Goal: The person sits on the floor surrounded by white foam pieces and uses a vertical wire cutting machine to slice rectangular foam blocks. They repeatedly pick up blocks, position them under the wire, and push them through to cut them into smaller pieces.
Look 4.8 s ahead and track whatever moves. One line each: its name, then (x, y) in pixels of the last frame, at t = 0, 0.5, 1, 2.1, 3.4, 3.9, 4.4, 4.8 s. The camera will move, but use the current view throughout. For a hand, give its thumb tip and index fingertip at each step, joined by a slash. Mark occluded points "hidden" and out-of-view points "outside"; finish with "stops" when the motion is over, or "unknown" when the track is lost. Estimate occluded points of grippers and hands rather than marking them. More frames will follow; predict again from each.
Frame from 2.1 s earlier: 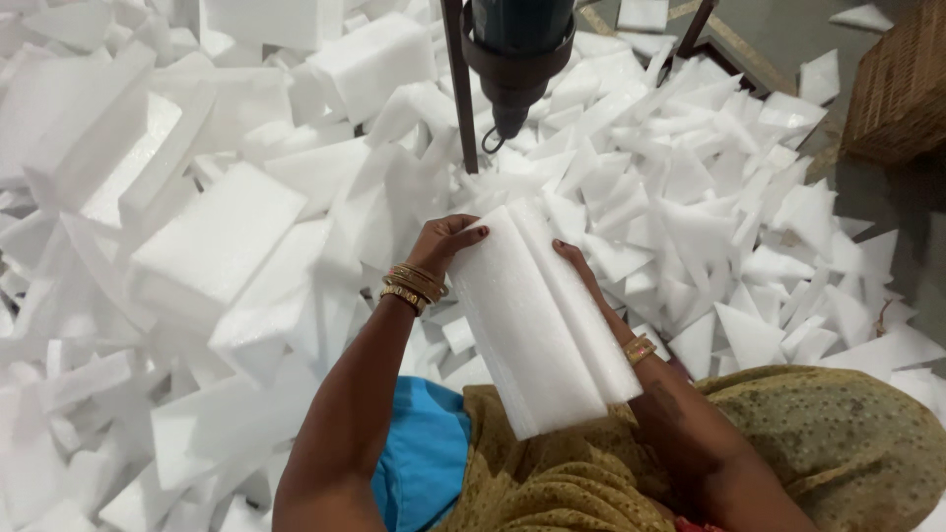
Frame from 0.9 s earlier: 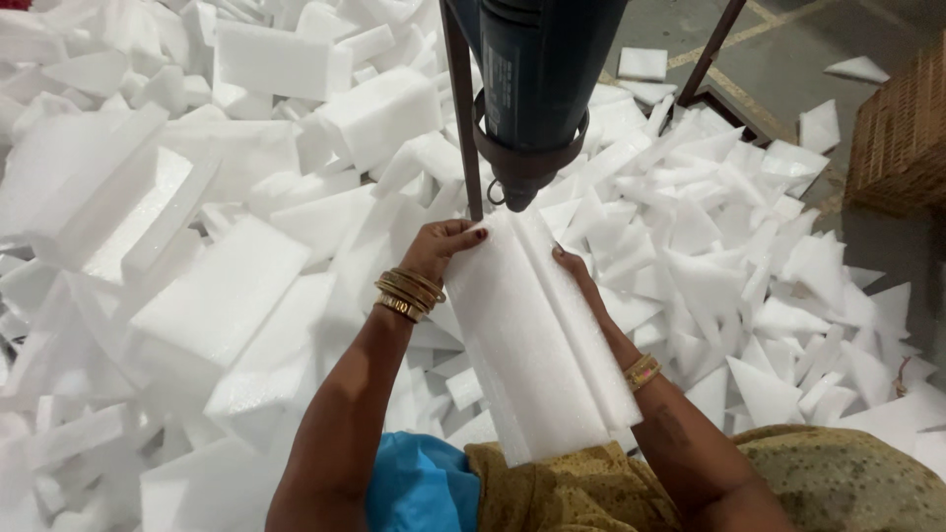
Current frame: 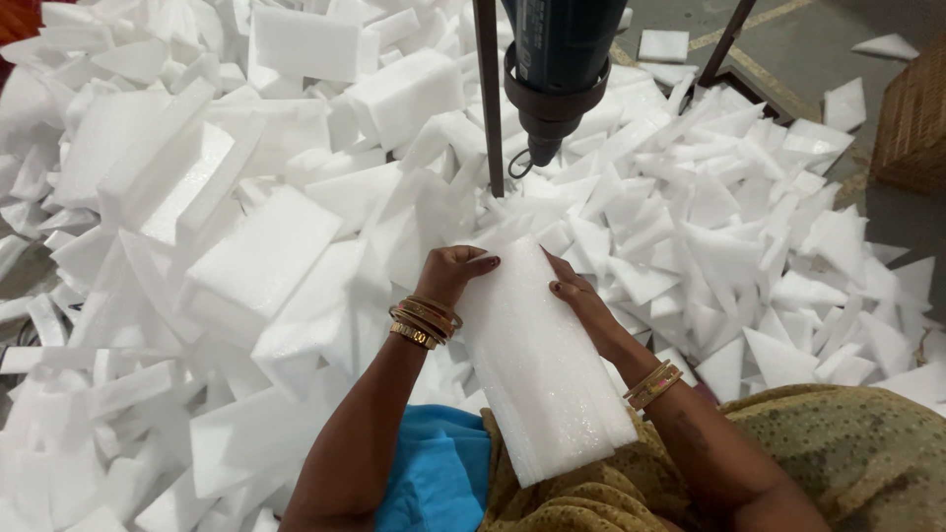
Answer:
white layered foam block: (540, 359) (575, 344) (609, 343) (612, 318) (626, 278) (585, 325) (560, 361) (556, 366)
left hand: (496, 261)/(494, 259) (514, 264)/(514, 267) (549, 266)/(547, 271) (536, 267)/(535, 275) (543, 322)/(536, 317) (498, 276)/(492, 253) (534, 272)/(530, 244) (533, 271)/(526, 254)
right hand: (549, 286)/(536, 253) (659, 251)/(646, 230) (784, 370)/(738, 342) (768, 286)/(771, 262) (751, 297)/(744, 255) (663, 263)/(631, 242) (613, 288)/(593, 269) (604, 295)/(592, 266)

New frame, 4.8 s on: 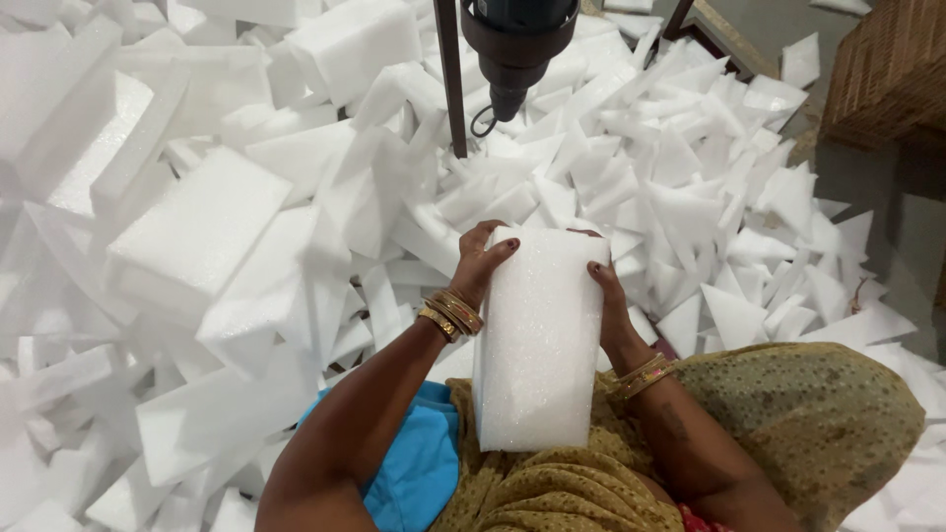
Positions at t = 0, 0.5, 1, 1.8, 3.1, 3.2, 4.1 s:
white layered foam block: (540, 337) (534, 311) (540, 233) (524, 268) (512, 332) (508, 337) (513, 332)
left hand: (517, 241)/(509, 224) (505, 209)/(498, 196) (486, 136)/(485, 130) (484, 160)/(481, 174) (478, 218)/(480, 193) (474, 237)/(472, 205) (455, 213)/(460, 184)
right hand: (590, 265)/(577, 235) (583, 246)/(572, 225) (579, 157)/(553, 158) (559, 200)/(555, 170) (563, 251)/(566, 224) (563, 250)/(560, 232) (559, 271)/(580, 245)

